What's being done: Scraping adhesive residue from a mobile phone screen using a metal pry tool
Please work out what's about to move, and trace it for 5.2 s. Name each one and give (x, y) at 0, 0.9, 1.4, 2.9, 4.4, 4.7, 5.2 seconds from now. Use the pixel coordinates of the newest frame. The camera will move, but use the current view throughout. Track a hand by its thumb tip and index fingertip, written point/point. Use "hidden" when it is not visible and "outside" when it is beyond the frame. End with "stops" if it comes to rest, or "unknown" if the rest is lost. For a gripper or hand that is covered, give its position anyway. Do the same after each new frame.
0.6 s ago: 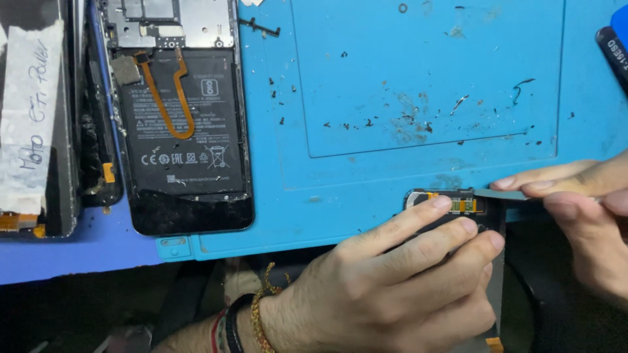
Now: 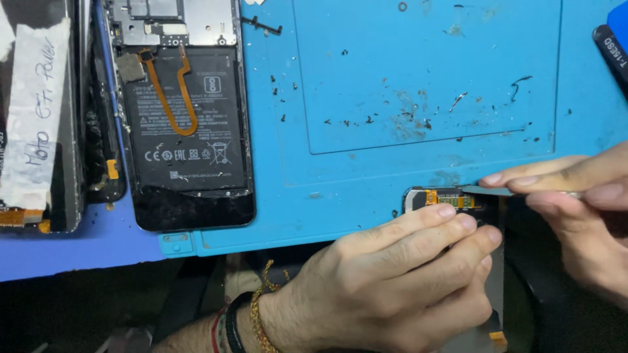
metal pry tool: (542, 193) (533, 194) (532, 193) (529, 203) (554, 210) (565, 202) (557, 184)
left hand: (480, 262)/(476, 274) (482, 267)/(472, 282) (481, 270)/(471, 284) (481, 270)/(473, 278) (487, 275)/(477, 285) (485, 271)/(475, 282) (480, 282)/(477, 282)
right hand: (549, 186)/(514, 193) (536, 181)/(507, 196) (531, 186)/(508, 195) (538, 197)/(507, 202) (539, 196)/(512, 188) (573, 186)/(537, 191) (594, 195)/(534, 180)

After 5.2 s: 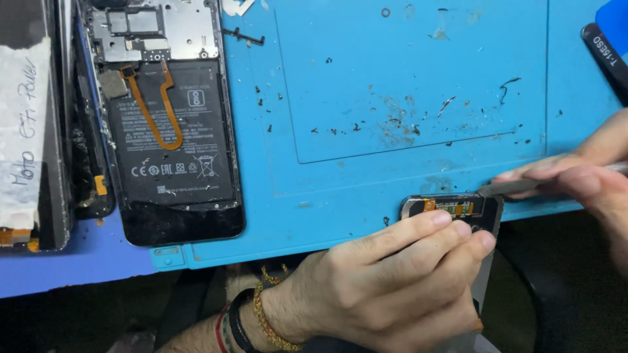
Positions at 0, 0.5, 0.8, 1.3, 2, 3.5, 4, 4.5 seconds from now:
metal pry tool: (554, 178) (551, 182) (550, 181) (553, 184) (498, 171) (506, 173) (497, 172) (492, 176)
phone screen with orange flex connector: (443, 270) (446, 267) (447, 268) (447, 272) (434, 275) (434, 277) (429, 278) (435, 279)
left hand: (471, 285)/(469, 284) (471, 284)/(467, 282) (472, 281)/(468, 283) (478, 277)/(467, 286) (458, 288)/(458, 292) (463, 294)/(452, 298) (462, 315)/(450, 299) (456, 291)/(453, 301)
right hand: (592, 188)/(531, 174) (602, 235)/(520, 179) (559, 169)/(525, 184) (569, 178)/(524, 180) (478, 158)/(501, 166) (490, 156)/(493, 174) (485, 159)/(514, 158) (483, 161)/(518, 160)

